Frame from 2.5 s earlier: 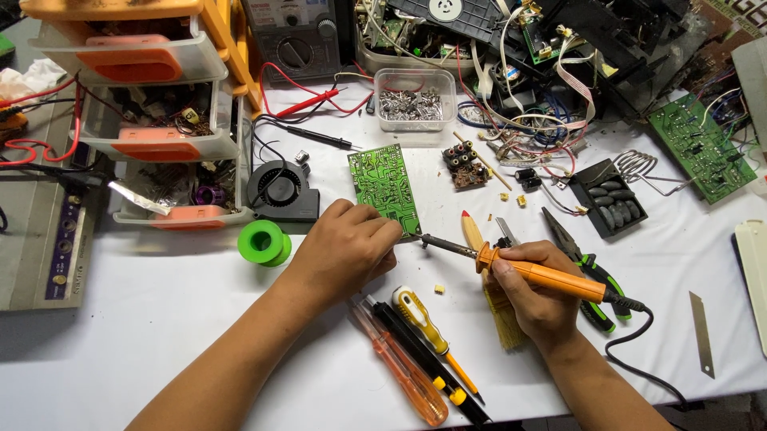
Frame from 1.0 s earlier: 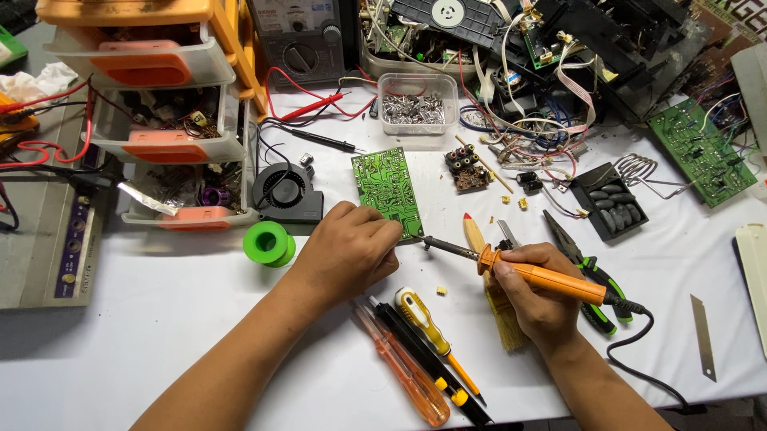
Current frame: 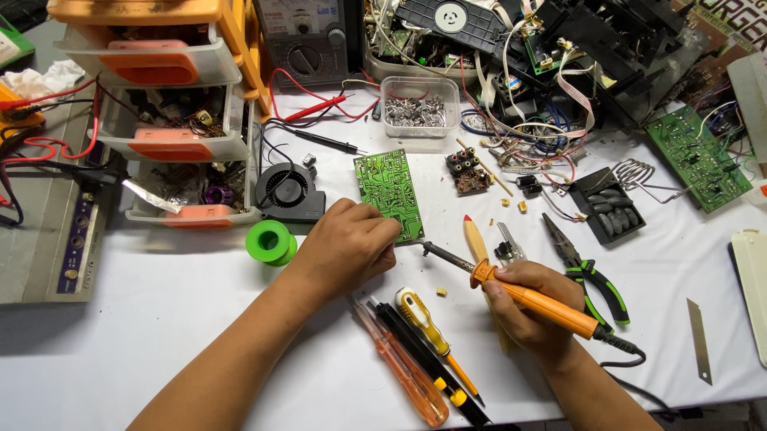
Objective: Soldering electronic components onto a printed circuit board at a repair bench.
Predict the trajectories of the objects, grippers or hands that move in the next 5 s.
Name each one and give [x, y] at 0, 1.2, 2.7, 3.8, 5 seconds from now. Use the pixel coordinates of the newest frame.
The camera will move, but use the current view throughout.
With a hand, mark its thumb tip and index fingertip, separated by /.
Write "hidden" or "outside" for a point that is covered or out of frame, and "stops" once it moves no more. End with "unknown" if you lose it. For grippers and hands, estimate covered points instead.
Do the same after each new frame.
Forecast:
orange soldering iron: [525, 296] [515, 303] [516, 303] [514, 305] [508, 313]
right hand: [492, 284]/[500, 278] [480, 285]/[491, 281] [482, 286]/[492, 280] [480, 288]/[491, 283] [473, 293]/[484, 288]

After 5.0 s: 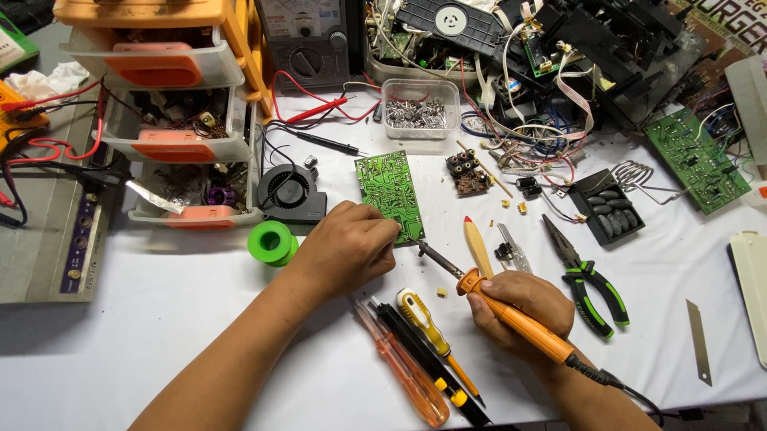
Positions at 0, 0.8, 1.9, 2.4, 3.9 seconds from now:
orange soldering iron: [508, 314] [517, 313] [531, 303] [533, 300] [539, 302]
left hand: [379, 247]/[379, 245] [379, 243]/[378, 246] [385, 248]/[384, 247] [385, 241]/[396, 229] [383, 238]/[384, 235]
right hand: [473, 293]/[485, 289] [482, 291]/[494, 288] [498, 283]/[511, 278] [501, 282]/[514, 277] [505, 279]/[515, 275]

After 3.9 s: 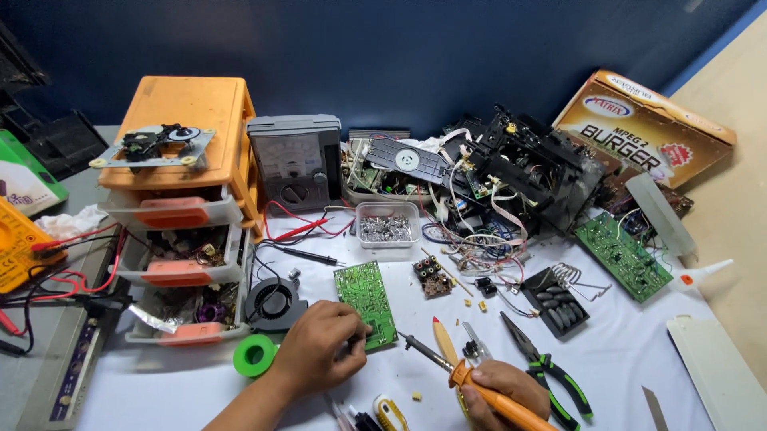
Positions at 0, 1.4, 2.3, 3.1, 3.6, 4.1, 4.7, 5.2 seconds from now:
orange soldering iron: [495, 399] [487, 411] [477, 411] [470, 413] stops
right hand: [465, 378]/[474, 374] [460, 392]/[464, 384] [448, 389]/[453, 387] [439, 391]/[447, 386] stops

